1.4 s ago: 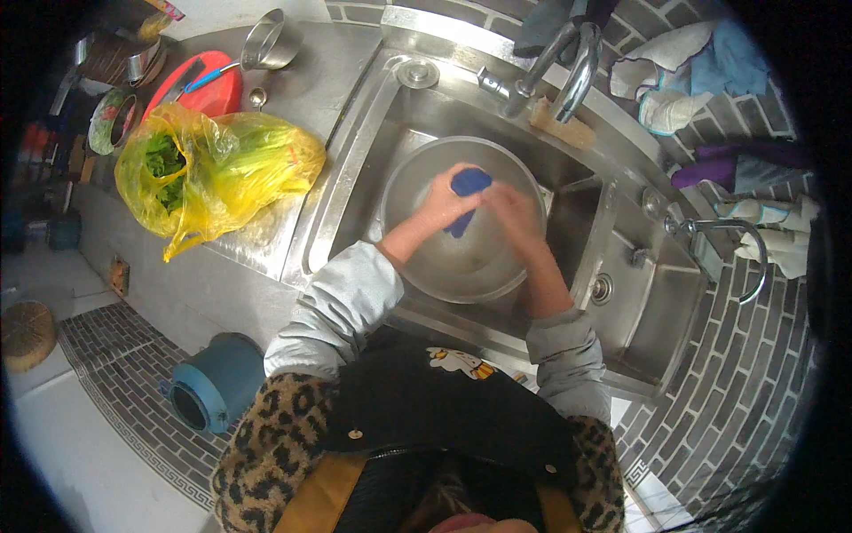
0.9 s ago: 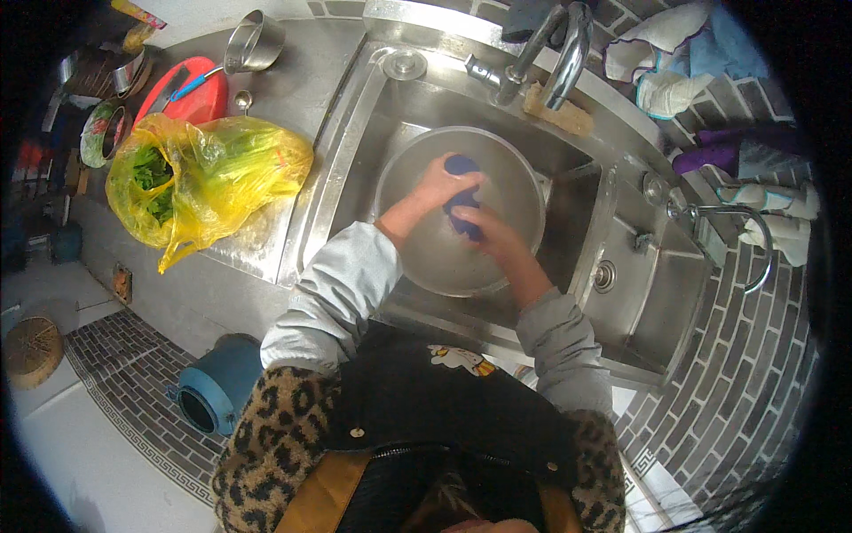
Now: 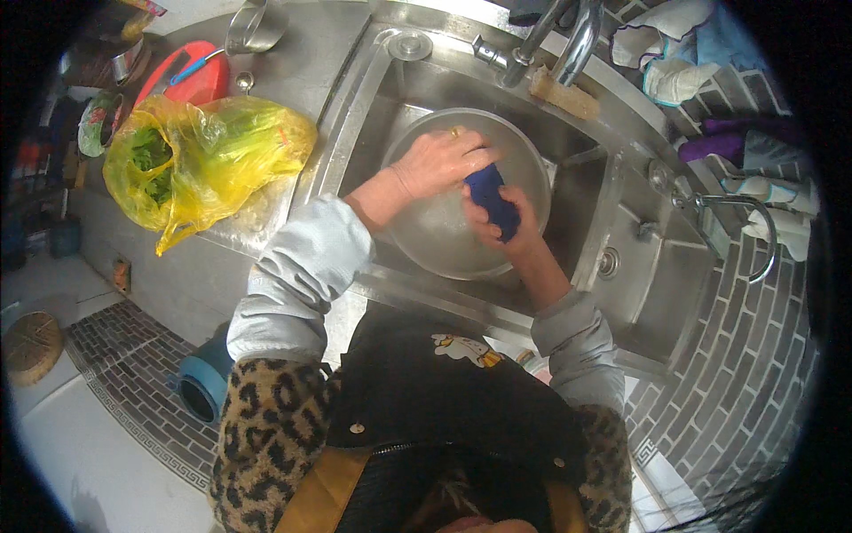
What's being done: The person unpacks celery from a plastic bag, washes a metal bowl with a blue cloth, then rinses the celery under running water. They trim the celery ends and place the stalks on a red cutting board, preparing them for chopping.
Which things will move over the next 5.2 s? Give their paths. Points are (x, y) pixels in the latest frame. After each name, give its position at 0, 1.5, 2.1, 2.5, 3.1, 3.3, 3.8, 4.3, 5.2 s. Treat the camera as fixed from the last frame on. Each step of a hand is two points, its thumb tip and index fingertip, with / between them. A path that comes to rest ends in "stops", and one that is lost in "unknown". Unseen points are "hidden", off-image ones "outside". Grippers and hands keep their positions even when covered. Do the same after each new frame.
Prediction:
blue cloth: (491, 199) (468, 218) (470, 231) (465, 194) (482, 206) (486, 209) (489, 192) (486, 202) (456, 187)
left hand: (467, 172)/(497, 153) (451, 200)/(470, 187) (451, 211)/(470, 199) (446, 200)/(451, 189) (492, 224)/(488, 224) (487, 198)/(496, 223) (465, 184)/(471, 191) (505, 163)/(511, 181) (465, 172)/(481, 160)
right hand: (492, 195)/(469, 195) (456, 227)/(449, 211) (480, 217)/(466, 238) (472, 204)/(470, 193) (471, 200)/(485, 186) (474, 199)/(489, 181) (504, 185)/(509, 172) (499, 168)/(469, 165) (439, 219)/(416, 203)

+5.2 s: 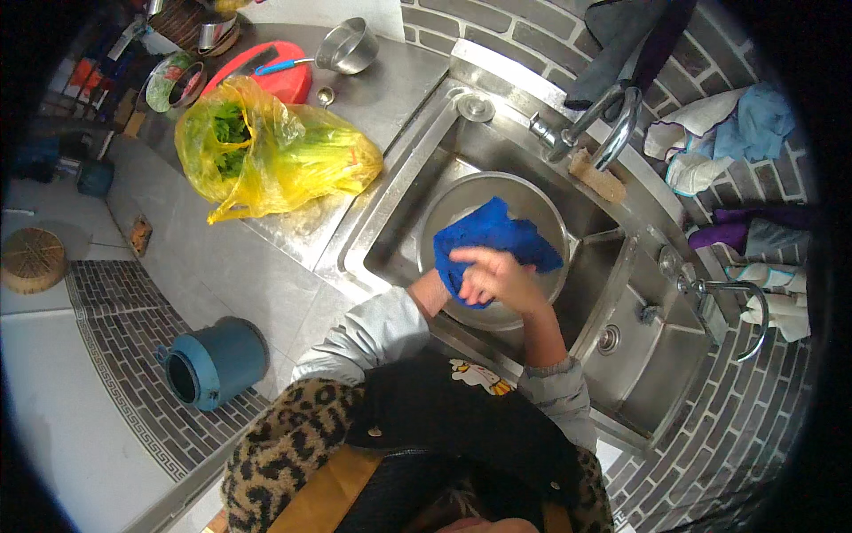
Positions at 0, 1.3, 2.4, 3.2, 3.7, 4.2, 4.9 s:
blue cloth: (493, 240) (379, 269) (304, 282) (312, 302) (204, 236) (189, 137) (177, 137)
large metal bowl: (494, 249) (490, 249) (487, 264) (497, 232) (488, 240) stops
left hand: (502, 229)/(517, 222) (367, 231)/(376, 251) (296, 256)/(310, 262) (298, 281)/(306, 280) (193, 219)/(200, 220) (180, 126)/(179, 117) (219, 179)/(221, 162)
right hand: (475, 263)/(457, 246) (531, 306)/(525, 310) (561, 258)/(564, 256) (561, 265)/(563, 262) (566, 283)/(567, 279) (425, 237)/(424, 223) (544, 108)/(547, 117)

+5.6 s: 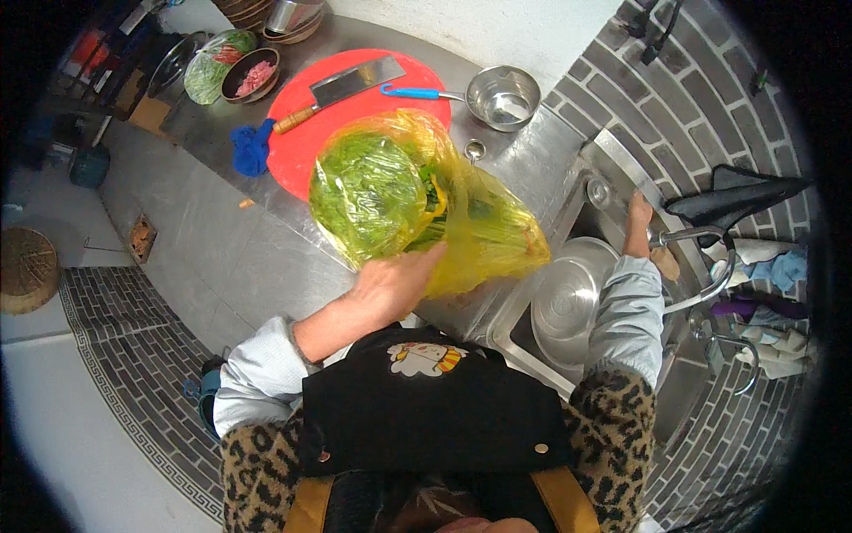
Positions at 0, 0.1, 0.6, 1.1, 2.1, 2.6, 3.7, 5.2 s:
yellow plastic bag of vegetables: (419, 207) (420, 205) (421, 210) (446, 214) (440, 232) (447, 235) (441, 215) (452, 228)
left hand: (420, 280)/(436, 248) (438, 282)/(455, 245) (470, 326)/(482, 327) (489, 242)/(498, 232) (485, 245)/(497, 230) (499, 247)/(510, 222) (497, 253)/(509, 235) (499, 266)/(512, 246)
right hand: (637, 189)/(640, 200) (632, 187)/(639, 198) (453, 256)/(456, 250) (565, 266)/(557, 241) (544, 273)/(547, 269) (548, 275)/(556, 265) (527, 249)/(531, 252) (563, 274)/(563, 272)

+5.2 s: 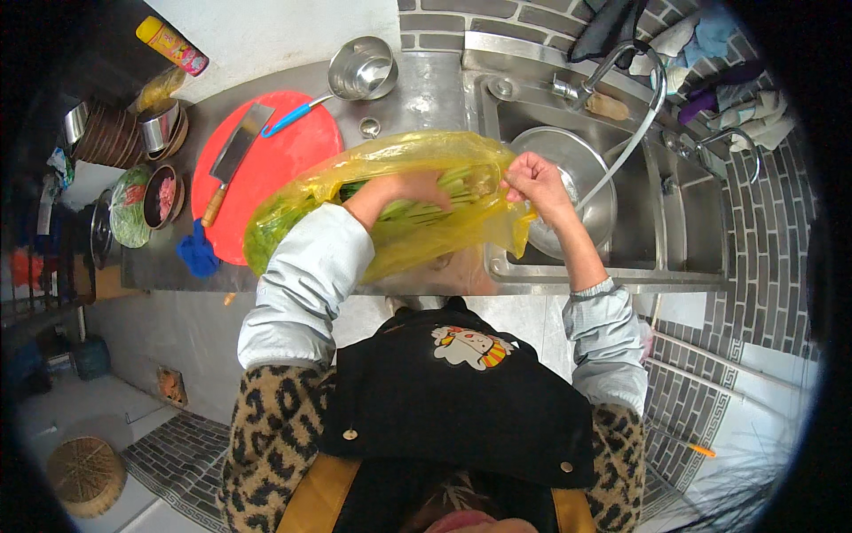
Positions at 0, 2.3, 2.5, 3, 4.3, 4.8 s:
yellow plastic bag of vegetables: (397, 204) (399, 215) (399, 220) (393, 217) (376, 225) (386, 213)
bunch of celery: (426, 197) (398, 198) (407, 204) (399, 210) hidden hidden
left hand: (450, 207)/(453, 183) (425, 193)/(423, 177) (428, 201)/(425, 184) (429, 214)/(435, 190) unknown
right hand: (509, 175)/(509, 173) (480, 192)/(482, 182) (488, 209)/(488, 197) (478, 207)/(481, 197) (411, 272)/(401, 231) (402, 198)/(409, 162)

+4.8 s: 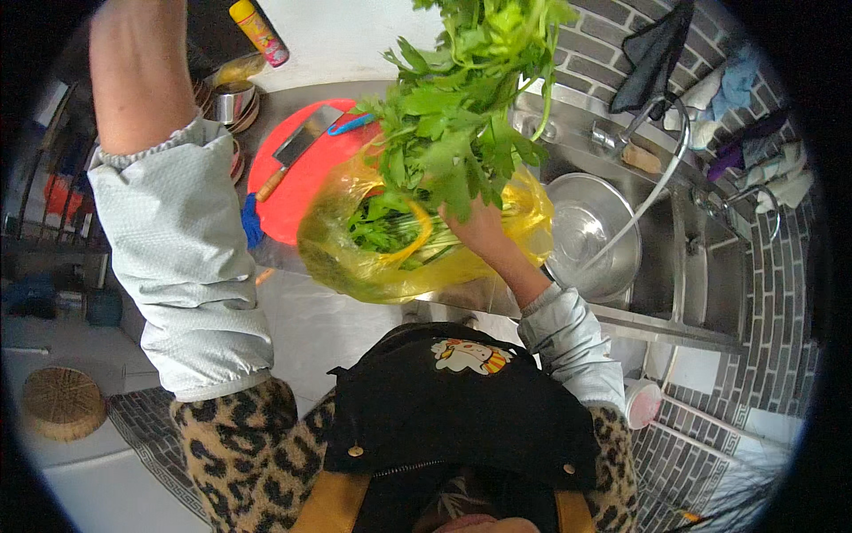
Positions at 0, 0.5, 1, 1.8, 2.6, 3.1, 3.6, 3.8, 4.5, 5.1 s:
yellow plastic bag of vegetables: (423, 233) (425, 224) (433, 244) (434, 182) (494, 120) (486, 120) (486, 120) (486, 120) hidden hidden
bunch of celery: hidden (241, 73) (158, 312) (198, 326) (233, 291) (269, 257) (261, 301) (270, 344) (319, 531) outside
right hand: (441, 217)/(453, 186) (438, 261)/(433, 252) (542, 223)/(547, 189) outside/(472, 2) (475, 4)/outside (290, 217)/(296, 211) (274, 242)/(274, 246) (269, 286)/(273, 288) (252, 496)/(240, 490) (274, 512)/(273, 508)

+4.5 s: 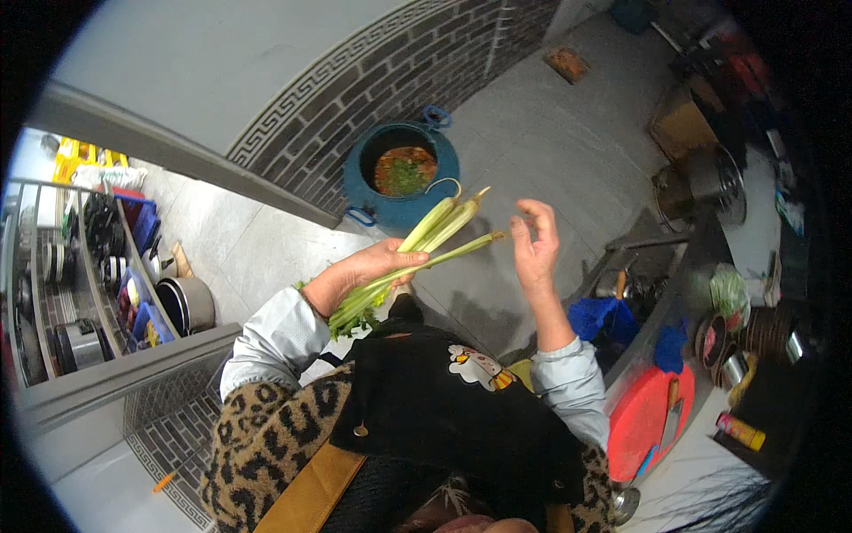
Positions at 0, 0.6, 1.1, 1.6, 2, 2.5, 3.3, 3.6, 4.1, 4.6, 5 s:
bunch of celery: (395, 266) (322, 229) (335, 210) (318, 208) (306, 202) (316, 211) (320, 214) (322, 220) (325, 214) stops
left hand: (428, 258)/(420, 270) (349, 217)/(349, 228) (361, 215)/(356, 221) (332, 217)/(335, 225) (319, 191)/(325, 200) (334, 190)/(339, 198) (352, 213)/(351, 217) (355, 232)/(355, 229) (347, 213)/(352, 213) (354, 219)/(355, 218) (348, 218)/(348, 218)
right hand: (503, 221)/(516, 200) (423, 163)/(430, 164) (390, 174)/(406, 178) (380, 170)/(381, 182) (376, 141)/(373, 149) (384, 135)/(385, 119) (356, 160)/(366, 159) (365, 192)/(378, 183) (363, 133)/(361, 135) (364, 169)/(366, 176) (360, 159)/(373, 167)

